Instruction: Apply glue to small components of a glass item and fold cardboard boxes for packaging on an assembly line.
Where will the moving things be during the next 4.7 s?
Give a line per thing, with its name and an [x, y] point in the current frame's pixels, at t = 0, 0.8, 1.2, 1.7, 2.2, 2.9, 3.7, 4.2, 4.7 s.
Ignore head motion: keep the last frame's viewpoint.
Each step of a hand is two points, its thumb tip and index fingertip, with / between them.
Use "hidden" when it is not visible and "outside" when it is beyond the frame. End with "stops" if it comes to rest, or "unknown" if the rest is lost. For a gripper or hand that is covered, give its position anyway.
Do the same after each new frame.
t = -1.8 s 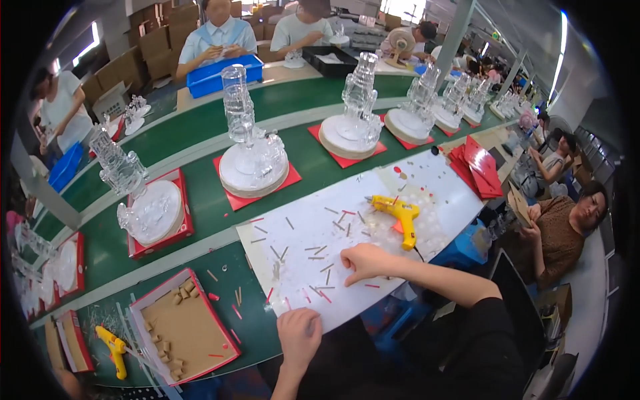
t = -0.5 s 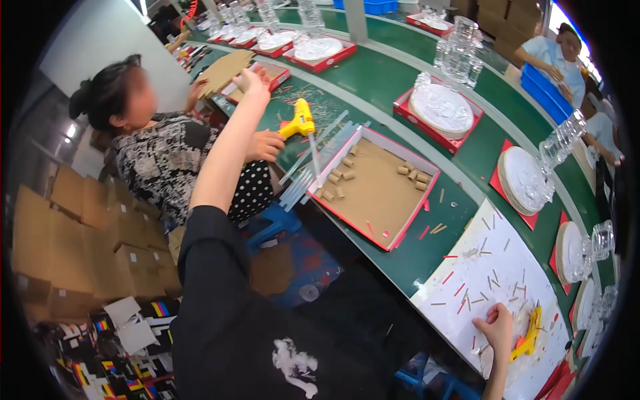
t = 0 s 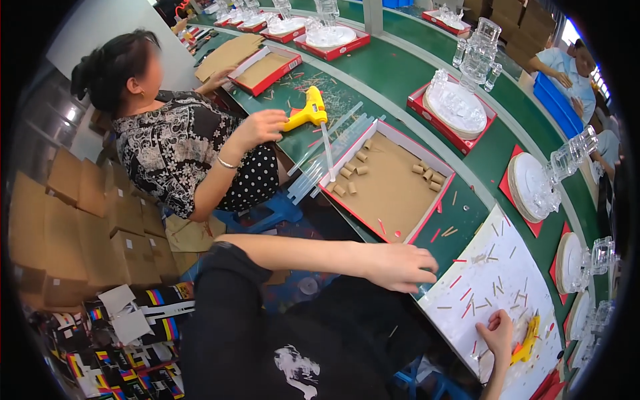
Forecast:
stack of flat cardboard box blanks: [228, 57] [228, 57] [228, 57] [228, 57] [228, 57] [228, 57] [228, 57] [304, 83] [498, 246]
left hand: [415, 281]/[430, 275] [437, 283]/[446, 268] [436, 282]/[444, 270] [435, 282]/[445, 269] [437, 283]/[443, 275] [438, 285]/[443, 279] [434, 287]/[438, 282] [417, 278]/[423, 262] [412, 270]/[418, 266]
right hand: [480, 326]/[492, 323] [494, 311]/[494, 325] [493, 312]/[493, 326] [494, 311]/[493, 325] [496, 315]/[497, 323] [488, 286]/[487, 289] [407, 141]/[402, 138] [357, 113]/[367, 112] [548, 345]/[544, 323]

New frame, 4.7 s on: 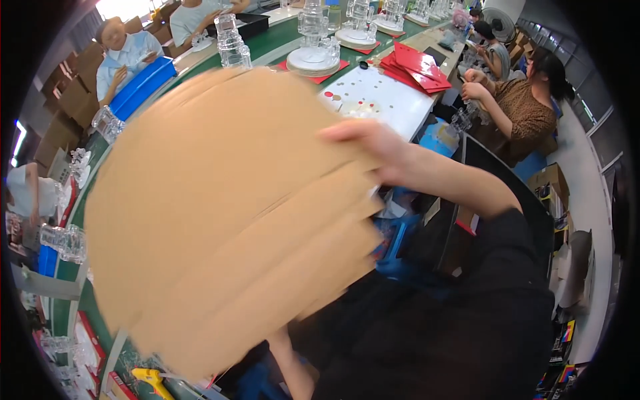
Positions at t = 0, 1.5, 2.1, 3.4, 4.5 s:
stack of flat cardboard box blanks: [230, 215] hidden [389, 102] stops
red and brown folding cardboard box: hidden [331, 92] [290, 268] [302, 300] [324, 270]
left hand: [268, 295]/[264, 290] [273, 289]/[249, 243] [258, 348]/[242, 326] [227, 308]/[218, 289] [253, 240]/[254, 235]
right hand: [325, 133]/[301, 142] [419, 144]/[399, 126] [353, 150]/[330, 159] [314, 212]/[300, 220] [292, 174]/[287, 175]

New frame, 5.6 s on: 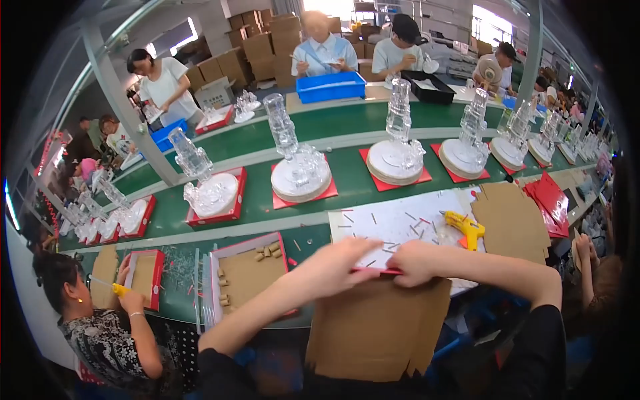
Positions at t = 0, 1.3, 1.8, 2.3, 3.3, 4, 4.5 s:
red and brown folding cardboard box: [378, 325] [353, 275] [313, 293] [366, 301] [361, 307] [360, 320] [371, 323]
left hand: [370, 270]/[379, 246] [309, 392]/[315, 356] [237, 389]/[249, 367] [275, 291]/[296, 271] [311, 259]/[314, 251] [321, 284]/[322, 271] [340, 277]/[340, 277]
right hand: [401, 278]/[401, 269] [425, 251]/[419, 246] [433, 278]/[433, 262] [403, 262]/[387, 241] [385, 254]/[379, 260] [388, 276]/[383, 267] [387, 272]/[388, 271]

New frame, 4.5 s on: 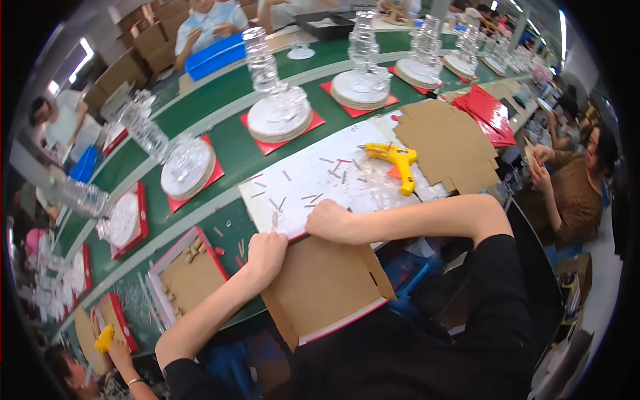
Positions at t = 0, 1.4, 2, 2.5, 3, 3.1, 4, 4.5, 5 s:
red and brown folding cardboard box: [325, 285] [306, 275] [306, 278] [310, 273] [311, 271] [312, 273] [300, 231] [328, 261] [326, 266]
left hand: [275, 249]/[276, 249] [275, 246]/[276, 220] [263, 245]/[264, 235] [260, 243]/[262, 234] [260, 243]/[262, 235] [259, 247]/[262, 238] [266, 273]/[257, 252] [249, 228]/[253, 213] [279, 238]/[277, 230]
right hand: [321, 228]/[322, 227] [311, 219]/[300, 214] [310, 226]/[302, 218] [306, 216]/[301, 212] [314, 210]/[313, 208] [315, 211]/[315, 209] [356, 191]/[350, 200] [321, 210]/[307, 207] [334, 214]/[326, 205]

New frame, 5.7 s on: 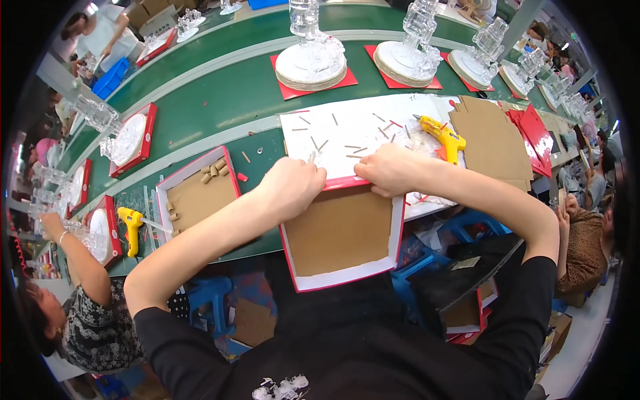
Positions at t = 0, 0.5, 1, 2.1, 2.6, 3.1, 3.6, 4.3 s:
red and brown folding cardboard box: [342, 232] [350, 254] [328, 140] [352, 198] [328, 199] [321, 195] stops
yellow hot glue gun with orange trigger: [445, 137] [445, 137] [446, 139] [506, 156] [479, 160] [399, 172] [343, 164] [346, 163]
left hand: [306, 190]/[309, 182] [318, 229]/[316, 216] [270, 172]/[281, 165] [308, 144]/[312, 141] [339, 130]/[345, 125] [289, 205]/[274, 181] [285, 205]/[284, 191] [287, 208]/[284, 192]
right hand: [376, 186]/[374, 173] [375, 216]/[378, 198] [447, 156]/[462, 160] [501, 185]/[492, 168] [479, 199]/[465, 181] [395, 204]/[390, 195] [338, 190]/[339, 182] [341, 187]/[344, 180]

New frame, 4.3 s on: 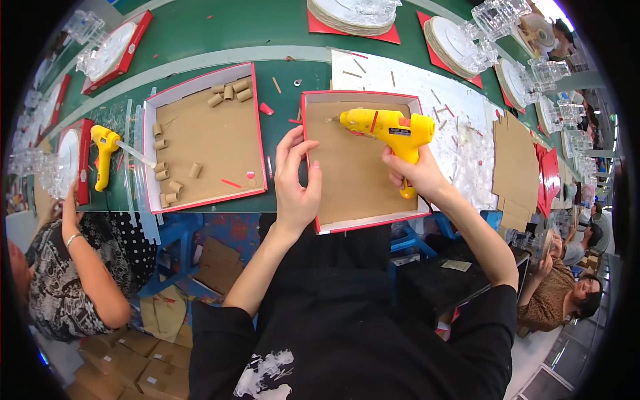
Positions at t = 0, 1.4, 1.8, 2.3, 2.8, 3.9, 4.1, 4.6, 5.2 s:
yellow hot glue gun with orange trigger: [396, 133] [446, 145] [448, 148] [425, 170] [429, 174] [429, 173] [428, 174] [436, 176] [438, 170]
left hand: [315, 164]/[317, 144] [315, 164]/[315, 145] [315, 166]/[315, 147] [310, 156]/[303, 128] [321, 155]/[309, 128] [313, 157]/[305, 128] [313, 158]/[305, 129] [320, 159]/[306, 128] [134, 171]/[126, 163]
right hand: [385, 159]/[389, 152] [433, 164]/[433, 164] [434, 166]/[436, 167] [420, 204]/[413, 184] [425, 213]/[416, 185] [416, 200]/[415, 192] [417, 200]/[414, 193] [426, 207]/[420, 187] [429, 205]/[424, 173]

